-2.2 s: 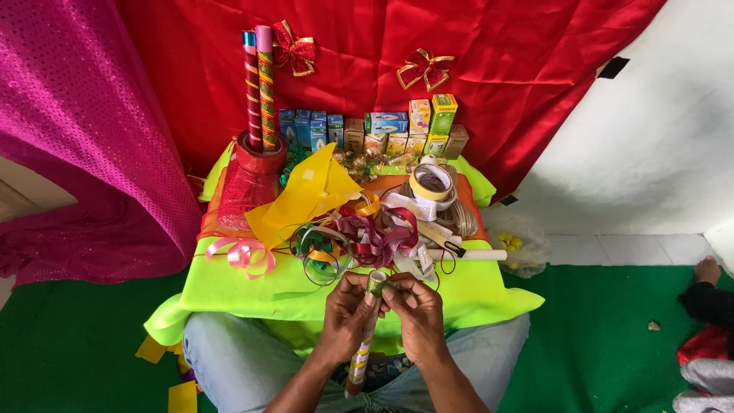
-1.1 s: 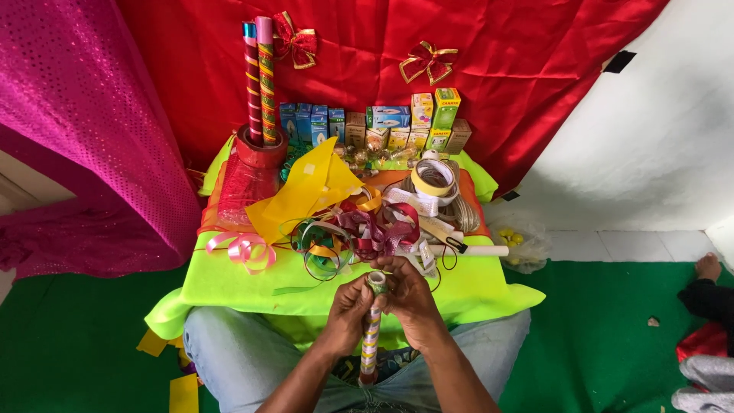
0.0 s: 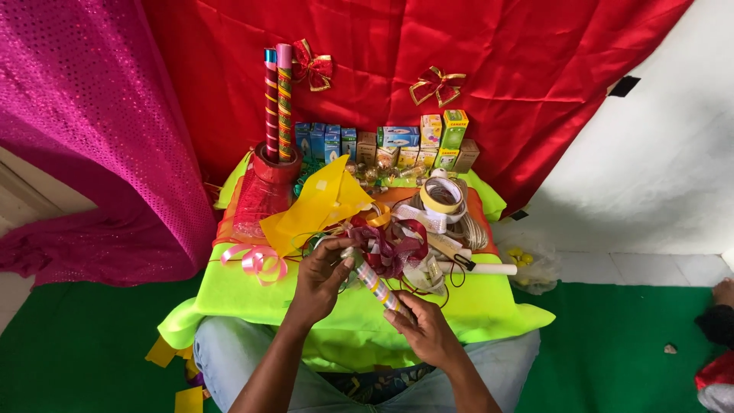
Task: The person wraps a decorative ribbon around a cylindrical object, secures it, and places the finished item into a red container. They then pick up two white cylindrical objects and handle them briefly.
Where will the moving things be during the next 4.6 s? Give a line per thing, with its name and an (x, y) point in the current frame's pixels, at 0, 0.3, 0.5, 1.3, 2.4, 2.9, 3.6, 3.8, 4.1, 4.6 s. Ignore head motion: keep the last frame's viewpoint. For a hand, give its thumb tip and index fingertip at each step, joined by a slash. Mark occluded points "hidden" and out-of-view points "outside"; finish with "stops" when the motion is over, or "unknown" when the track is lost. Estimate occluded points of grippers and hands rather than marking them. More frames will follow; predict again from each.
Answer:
pink tube with yellow spiral stripes: (387, 295) (389, 292) (394, 290) (393, 286) (377, 269) (382, 267) stops
green glitter ribbon: (353, 258) (351, 257) (354, 255) (337, 269) (319, 265) stops
left hand: (352, 261)/(355, 245) (349, 257)/(353, 245) (348, 258)/(356, 244) (341, 274)/(343, 261) (317, 271)/(314, 249) (309, 270)/(313, 268) (321, 273)/(317, 268) stops
right hand: (386, 313)/(383, 304) (389, 307)/(390, 297) (391, 304)/(392, 286) (389, 298)/(394, 275) (447, 273)/(440, 263) (451, 272)/(444, 265) stops

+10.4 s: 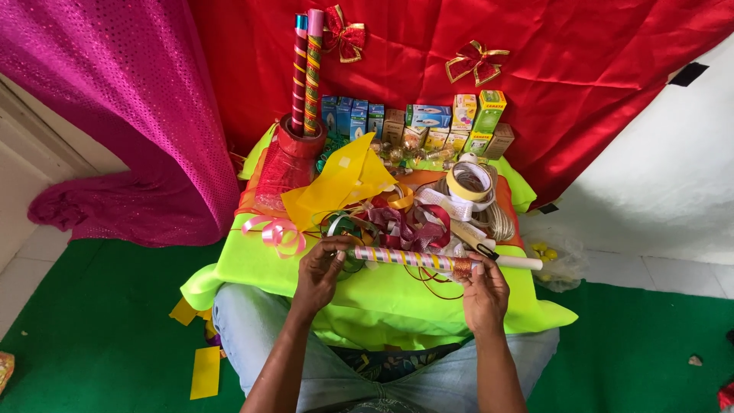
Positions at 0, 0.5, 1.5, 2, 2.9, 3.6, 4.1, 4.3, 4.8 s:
left hand: (344, 253)/(349, 247) (343, 253)/(345, 246) (350, 258)/(350, 244) (342, 254)/(340, 239) (339, 252)/(336, 237) (341, 253)/(335, 235) (343, 255)/(336, 231) (348, 259)/(340, 230) (345, 258)/(340, 237)
right hand: (480, 265)/(473, 255) (480, 266)/(474, 256) (478, 268)/(473, 257) (453, 274)/(461, 256) (459, 274)/(465, 257) (486, 267)/(468, 252) stops

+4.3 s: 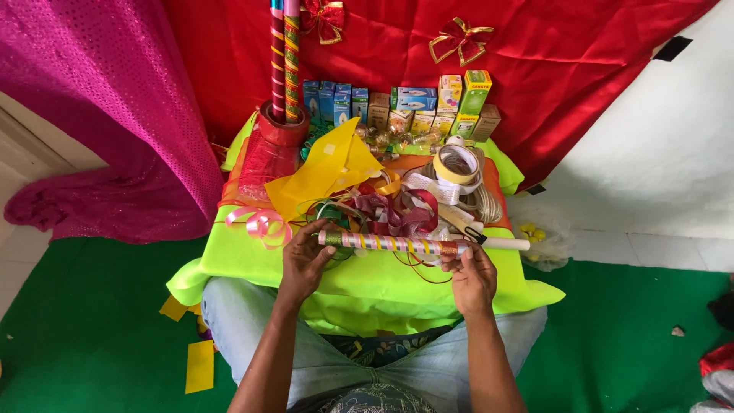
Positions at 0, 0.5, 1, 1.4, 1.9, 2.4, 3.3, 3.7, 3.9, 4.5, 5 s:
pink tube with yellow spiral stripes: (395, 244) (395, 244) (397, 244) (399, 237) (405, 219) (388, 212) (308, 229) (306, 227) (303, 230) (314, 224) (319, 223)
green glitter ribbon: (333, 239) (333, 239) (334, 239) (330, 235) (339, 255) (353, 272) (374, 265) (371, 265) (372, 268) (381, 271) (379, 274)
left hand: (336, 247)/(327, 219) (333, 247)/(327, 226) (331, 244)/(328, 228) (328, 240)/(327, 225) (332, 229)/(343, 243) (352, 264)/(370, 249) (356, 256)/(363, 245) (358, 257)/(357, 248) (362, 259)/(358, 256) (374, 268)/(363, 248) (375, 268)/(366, 255)
right hand: (468, 250)/(458, 239) (469, 250)/(460, 241) (472, 250)/(462, 240) (480, 238)/(467, 226) (491, 170)/(471, 175) (468, 159)/(454, 156) (386, 272)/(384, 262) (388, 273)/(388, 259) (375, 282)/(378, 265) (384, 274)/(385, 267) (387, 273)/(388, 273)

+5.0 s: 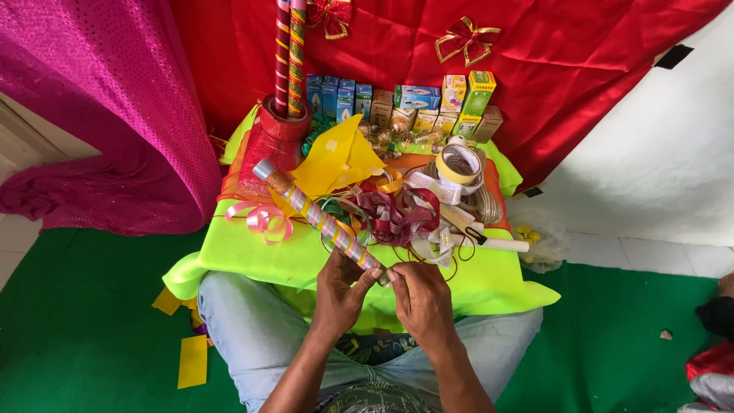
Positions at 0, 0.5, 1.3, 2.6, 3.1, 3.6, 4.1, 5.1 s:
pink tube with yellow spiral stripes: (325, 224) (318, 226) (303, 260) (320, 243) stops
left hand: (380, 271)/(370, 257) (376, 270)/(367, 256) (384, 278)/(378, 270) (378, 281)/(361, 238) (368, 276)/(361, 248) (382, 283)/(369, 268) (380, 286)/(366, 264) (369, 272)/(359, 242)
right hand: (392, 275)/(392, 275) (394, 276)/(391, 268) (394, 276)/(392, 270) (419, 265)/(420, 259) (415, 265)/(417, 258) (416, 266)/(417, 258) (418, 266)/(420, 259) (414, 263)/(413, 257)

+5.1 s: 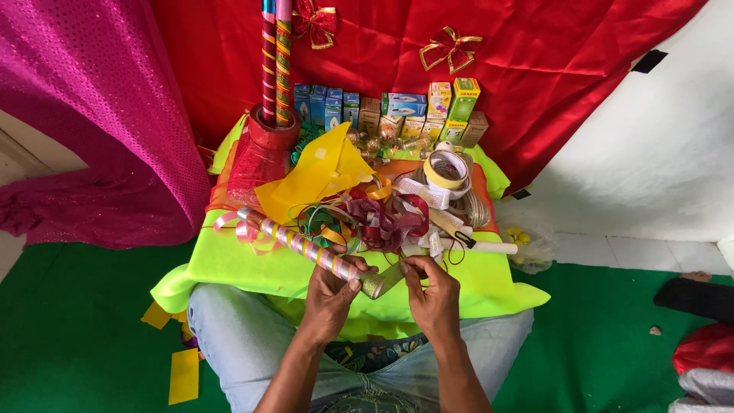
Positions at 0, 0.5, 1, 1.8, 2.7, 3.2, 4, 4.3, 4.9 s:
pink tube with yellow spiral stripes: (311, 251) (299, 241) (306, 240) (308, 245) (302, 247) (309, 251) (308, 245) (298, 252) (306, 253)
green glitter ribbon: (384, 281) (376, 267) (391, 267) (390, 270) (379, 268) (390, 279) (386, 277) (383, 273) (391, 278)
left hand: (359, 279)/(348, 249) (369, 259)/(347, 240) (386, 264)/(368, 246) (376, 269)/(363, 251) (372, 260)/(364, 260) (385, 275)/(371, 274) (379, 268)/(366, 268) (374, 272)/(355, 259) (381, 278)/(363, 258)
right hand: (404, 268)/(403, 263) (412, 265)/(415, 245) (389, 279)/(395, 255) (384, 282)/(398, 252) (385, 276)/(387, 274) (400, 268)/(400, 273) (396, 267)/(403, 264) (407, 266)/(397, 270) (397, 274)/(403, 270)

